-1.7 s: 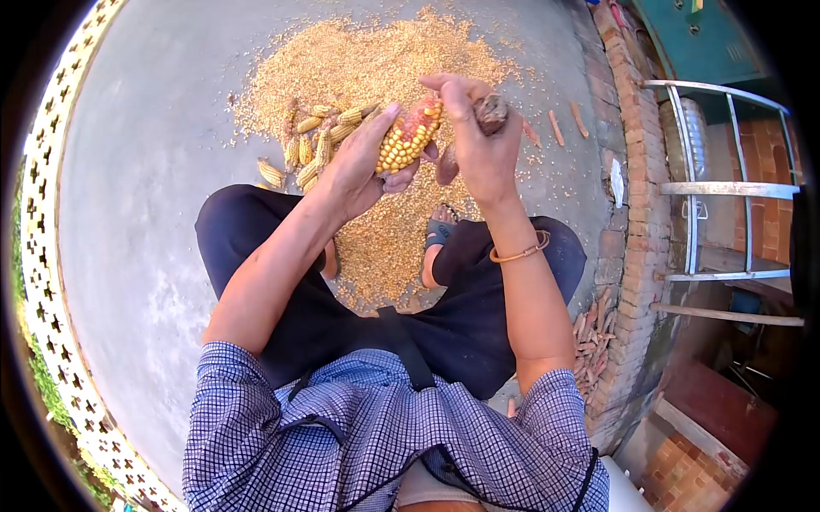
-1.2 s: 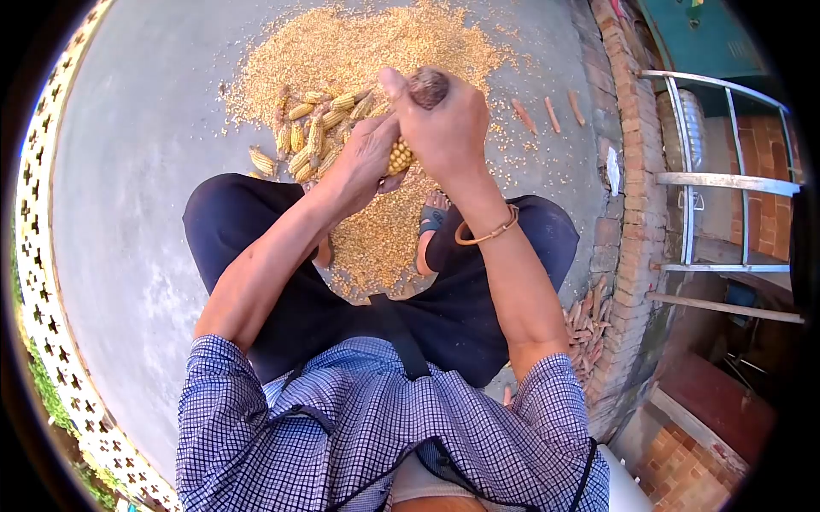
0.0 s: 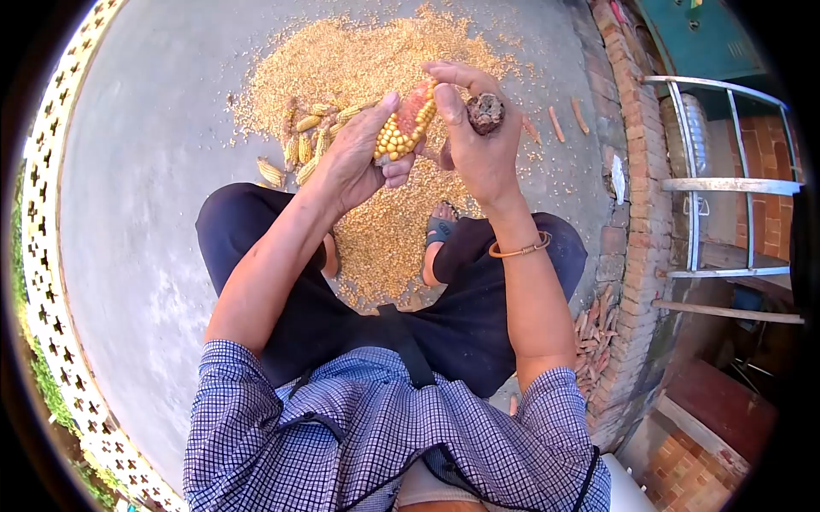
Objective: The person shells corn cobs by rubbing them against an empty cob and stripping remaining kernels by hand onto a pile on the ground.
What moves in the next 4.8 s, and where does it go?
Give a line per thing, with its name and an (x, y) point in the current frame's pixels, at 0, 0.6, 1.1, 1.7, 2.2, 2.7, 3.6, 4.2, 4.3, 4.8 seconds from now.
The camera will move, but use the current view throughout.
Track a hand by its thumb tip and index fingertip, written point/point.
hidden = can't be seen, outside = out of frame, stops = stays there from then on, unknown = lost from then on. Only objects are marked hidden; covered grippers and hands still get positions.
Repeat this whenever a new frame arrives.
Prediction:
yellow corn ear with pink core: (407, 124) (408, 132) (408, 139) (416, 136) (403, 183) (412, 132) (421, 135) (410, 128) (408, 127) (409, 140)
dark brown empty cob: (480, 119) (397, 122) (447, 131) (501, 121) (407, 130) (501, 123) (508, 121) (489, 125) (484, 125) (476, 125)
left hand: (391, 90)/(417, 123) (408, 127)/(425, 150) (395, 104)/(424, 132) (399, 109)/(421, 140) (417, 198)/(423, 165) (420, 173)/(426, 134) (426, 184)/(411, 133) (416, 161)/(418, 134) (415, 160)/(412, 126) (413, 173)/(405, 131)
right hand: (430, 92)/(437, 80) (371, 118)/(401, 116) (394, 119)/(418, 94) (480, 61)/(464, 76) (386, 126)/(414, 123) (452, 88)/(458, 85) (488, 65)/(476, 89) (458, 83)/(454, 82) (451, 90)/(446, 86) (428, 103)/(437, 105)

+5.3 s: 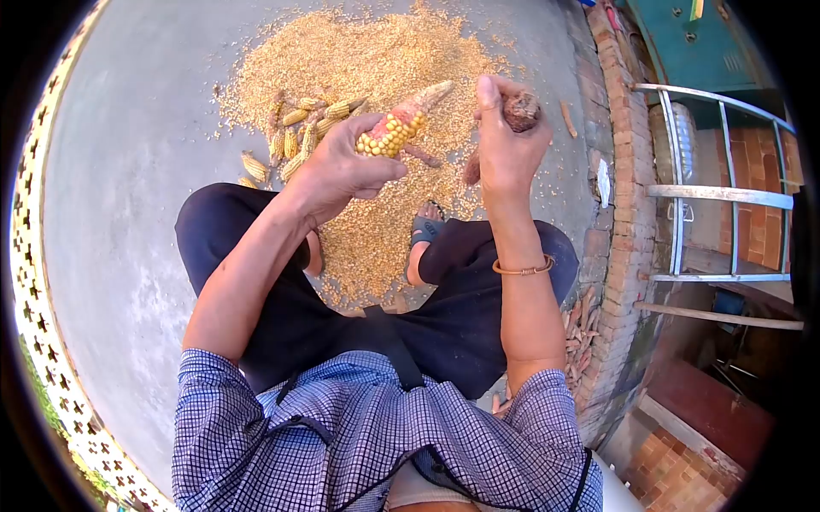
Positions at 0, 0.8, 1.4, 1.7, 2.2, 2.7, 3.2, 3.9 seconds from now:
yellow corn ear with pink core: (402, 122) (410, 147) (425, 136) (413, 134) (411, 173) (415, 152) (420, 126) (391, 170)
dark brown empty cob: (510, 124) (473, 133) (511, 128) (456, 149) (436, 114) (403, 131) (509, 131) (415, 144)
left hand: (412, 172)/(411, 130) (422, 192)/(426, 150) (432, 182)/(431, 136) (421, 166)/(425, 140) (430, 191)/(436, 143) (424, 187)/(429, 148) (432, 162)/(428, 145) (406, 187)/(405, 167)
right hand: (477, 79)/(484, 88) (403, 130)/(424, 112) (490, 72)/(468, 77) (394, 143)/(412, 104) (395, 109)/(411, 123) (375, 130)/(404, 130) (453, 101)/(467, 94) (372, 141)/(413, 133)

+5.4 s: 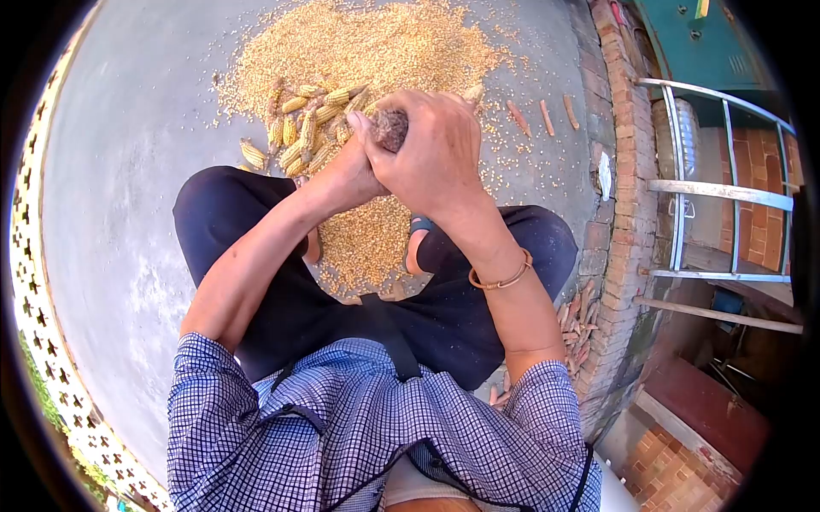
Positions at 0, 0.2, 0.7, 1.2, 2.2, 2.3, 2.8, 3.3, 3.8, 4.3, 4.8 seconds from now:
yellow corn ear with pink core: hidden hidden (397, 128) (427, 121) (421, 109) (424, 103) (378, 69) (363, 71) (406, 81) (430, 103) (442, 92)
dark brown empty cob: (389, 129) (407, 102) (411, 142) (508, 103) (479, 125) (482, 134) (463, 141) (465, 139) (459, 122) (452, 128) (460, 118)
left hand: (419, 172)/(422, 130) (437, 181)/(438, 143) (419, 152)/(425, 131) (426, 167)/(424, 121) (396, 146)/(411, 93) (403, 139)/(412, 88) (373, 74)/(387, 70) (374, 82)/(378, 84) (401, 110)/(388, 104) (424, 132)/(405, 119) (433, 102)/(424, 116)
right hand: (358, 130)/(391, 118) (376, 107)/(411, 115) (368, 146)/(398, 114) (456, 71)/(463, 78) (447, 84)/(452, 81) (462, 80)/(460, 81) (428, 96)/(431, 88) (469, 68)/(452, 72) (484, 53)/(458, 51) (482, 52)/(447, 61) (490, 38)/(455, 51)

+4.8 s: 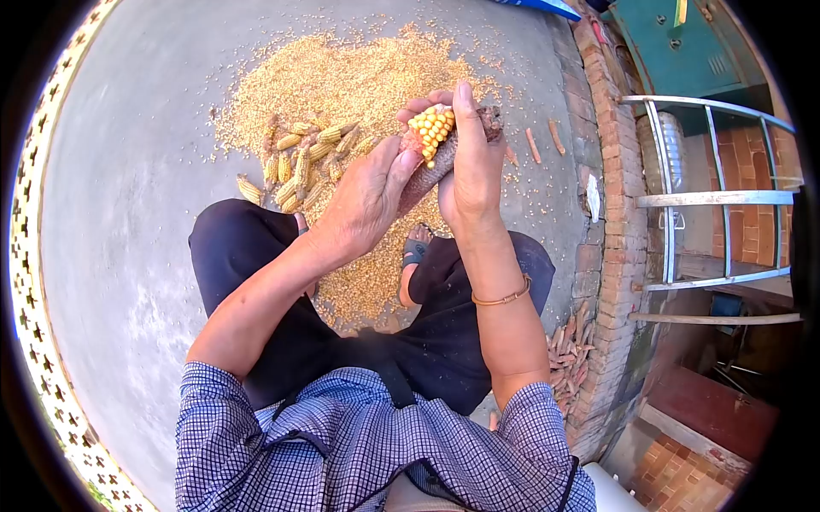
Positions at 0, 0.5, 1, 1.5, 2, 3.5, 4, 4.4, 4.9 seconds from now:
yellow corn ear with pink core: (423, 138) (424, 141) (423, 145) (413, 148) (416, 145) (407, 144) (415, 139) (407, 147) (399, 157)
dark brown empty cob: (439, 164) (473, 127) (453, 158) (448, 155) (431, 181) (428, 173) (441, 159) (408, 168) (453, 171)
left hand: (414, 149)/(408, 161) (423, 150)/(426, 176) (420, 169)/(397, 164) (404, 143)/(427, 174) (411, 166)/(399, 151) (408, 159)/(387, 166) (402, 143)/(410, 171) (404, 192)/(394, 190) (402, 180)/(392, 159)
right hand: (464, 85)/(433, 99) (449, 92)/(431, 110) (455, 94)/(434, 108) (463, 85)/(427, 101) (447, 97)/(420, 109) (443, 96)/(423, 106) (459, 91)/(437, 106) (383, 148)/(408, 155) (442, 112)/(428, 117)

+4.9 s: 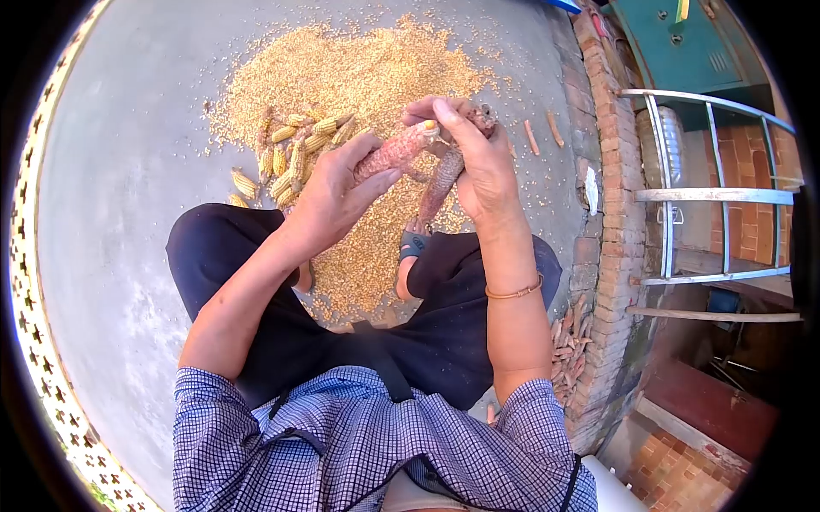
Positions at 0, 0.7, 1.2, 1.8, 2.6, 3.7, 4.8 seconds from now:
yellow corn ear with pink core: (396, 150) (398, 145) (387, 151) (374, 163) (372, 164) (414, 135) hidden
dark brown empty cob: (452, 164) (455, 161) (450, 162) (456, 156) (456, 160) (468, 155) hidden
left hand: (399, 174)/(389, 152) (391, 164)/(381, 152) (376, 137)/(409, 166) (368, 126)/(399, 158) (359, 115)/(410, 156) (386, 154)/(401, 174) (178, 161)/(188, 160)
right hand: (441, 103)/(426, 108) (426, 118)/(423, 121) (427, 122)/(422, 102) (388, 151)/(397, 131) (408, 133)/(408, 137) (456, 113)/(448, 84) (580, 359)/(591, 353)

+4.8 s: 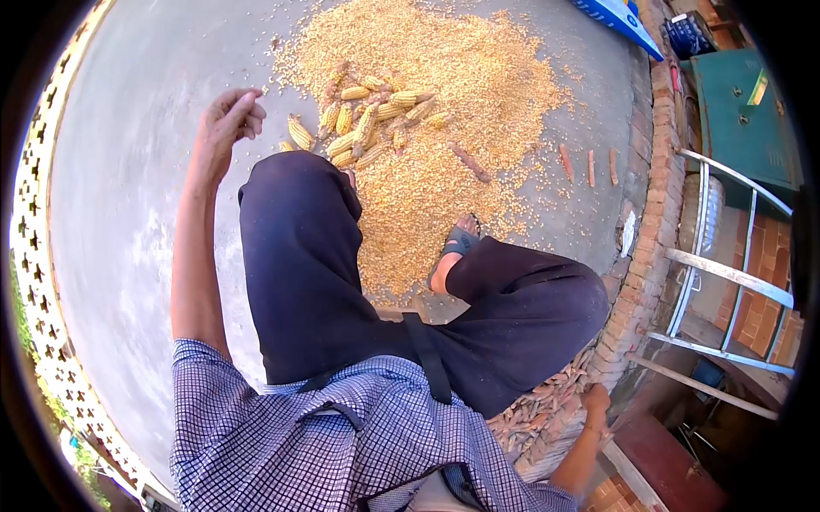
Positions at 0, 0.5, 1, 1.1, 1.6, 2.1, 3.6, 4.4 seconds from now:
dark brown empty cob: hidden (606, 331) (604, 324) (604, 321) (605, 314) (605, 316) (595, 188) (585, 186)
corn ear with patchy sparse kernels: (333, 84) (333, 84) (333, 84) (333, 84) (340, 83) (358, 5) (544, 156) (551, 168)
left hand: (252, 93)/(263, 95) (320, 165)/(317, 165) (323, 108)/(313, 102) (328, 105)/(315, 96) (334, 100)/(324, 99) (323, 29)/(339, 26) (514, 131)/(538, 170) (535, 154)/(534, 177)
right hand: (582, 391)/(592, 389) (606, 310)/(626, 297) (605, 298)/(615, 289) (605, 296)/(614, 287) (605, 288)/(613, 280) (601, 292)/(612, 284) (619, 133)/(600, 124) (599, 145)/(591, 105)

